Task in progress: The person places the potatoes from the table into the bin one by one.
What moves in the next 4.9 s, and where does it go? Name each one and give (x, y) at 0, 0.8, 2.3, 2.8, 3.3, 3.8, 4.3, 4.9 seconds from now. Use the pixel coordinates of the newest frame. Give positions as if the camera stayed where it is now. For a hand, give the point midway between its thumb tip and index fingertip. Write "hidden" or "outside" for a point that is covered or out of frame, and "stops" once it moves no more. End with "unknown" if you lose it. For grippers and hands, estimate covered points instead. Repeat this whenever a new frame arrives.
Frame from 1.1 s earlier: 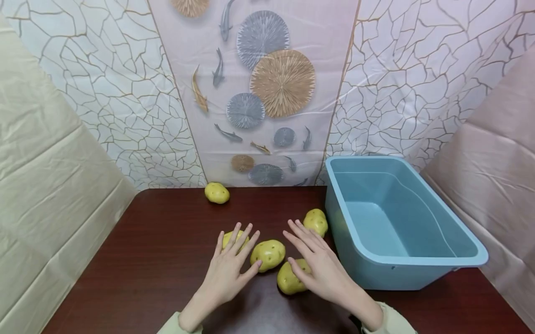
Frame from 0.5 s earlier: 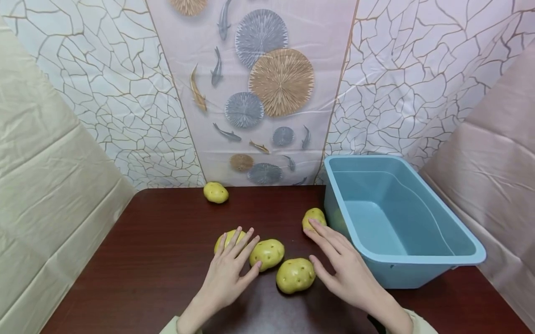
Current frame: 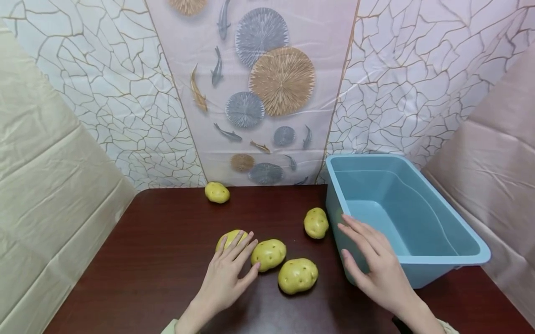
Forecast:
left hand: (264, 250) (261, 249) (243, 236) (243, 230) (238, 222) (233, 213) (232, 209) (233, 203)
right hand: (346, 238) (409, 217) (447, 216) (433, 217) (425, 214) unknown

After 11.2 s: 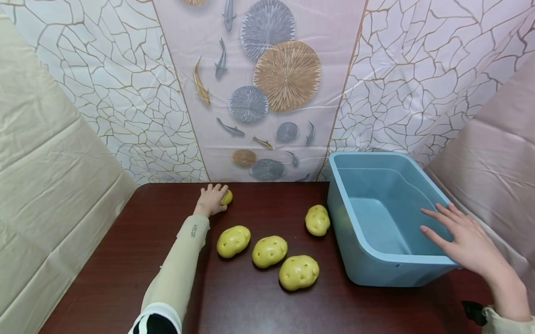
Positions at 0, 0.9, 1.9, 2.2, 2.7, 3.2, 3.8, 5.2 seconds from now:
yellow potato: (222, 196) (221, 193) (228, 194) (231, 195) (238, 195) (245, 196) (255, 196) (288, 196)
left hand: (234, 195) (233, 194) (240, 194) (244, 195) (250, 195) (258, 196) (268, 196) (302, 197)

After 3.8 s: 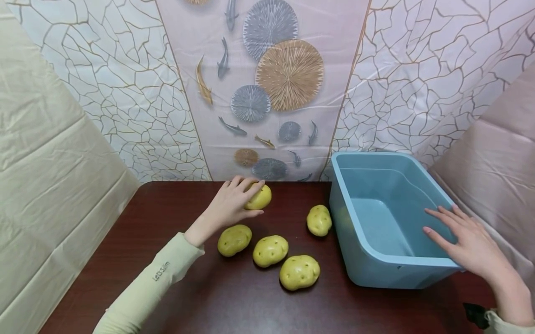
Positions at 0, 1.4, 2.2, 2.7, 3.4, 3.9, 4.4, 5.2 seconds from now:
yellow potato: (257, 196) (289, 196) (315, 194) (332, 194) (347, 194) (361, 195) (374, 198) (389, 201)
left hand: (269, 196) (303, 197) (327, 196) (344, 197) (358, 197) (372, 199) (385, 201) (398, 205)

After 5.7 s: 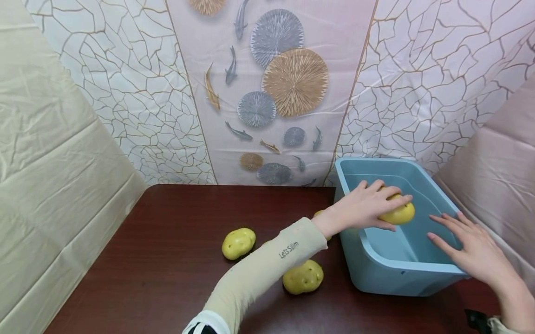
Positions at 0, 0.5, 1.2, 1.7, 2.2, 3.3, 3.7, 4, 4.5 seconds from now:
yellow potato: (397, 210) (403, 213) (404, 217) (404, 220) (397, 232) stops
left hand: (406, 214) (412, 218) (413, 222) (414, 222) (415, 216) (385, 211) (373, 208) (356, 207) (328, 213)

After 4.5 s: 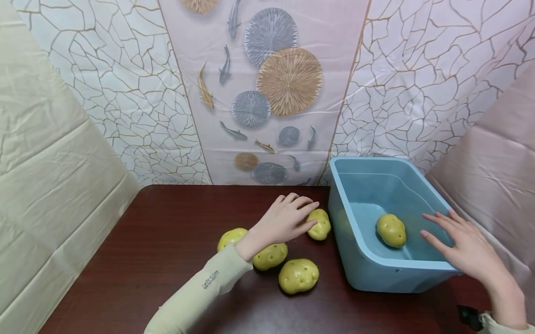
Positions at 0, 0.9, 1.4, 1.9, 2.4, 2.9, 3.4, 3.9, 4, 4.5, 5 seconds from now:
left hand: (323, 212) (300, 223) (295, 228) (293, 233) (290, 238) (289, 242) (288, 246) (288, 249) (288, 249) (287, 253) (287, 254)

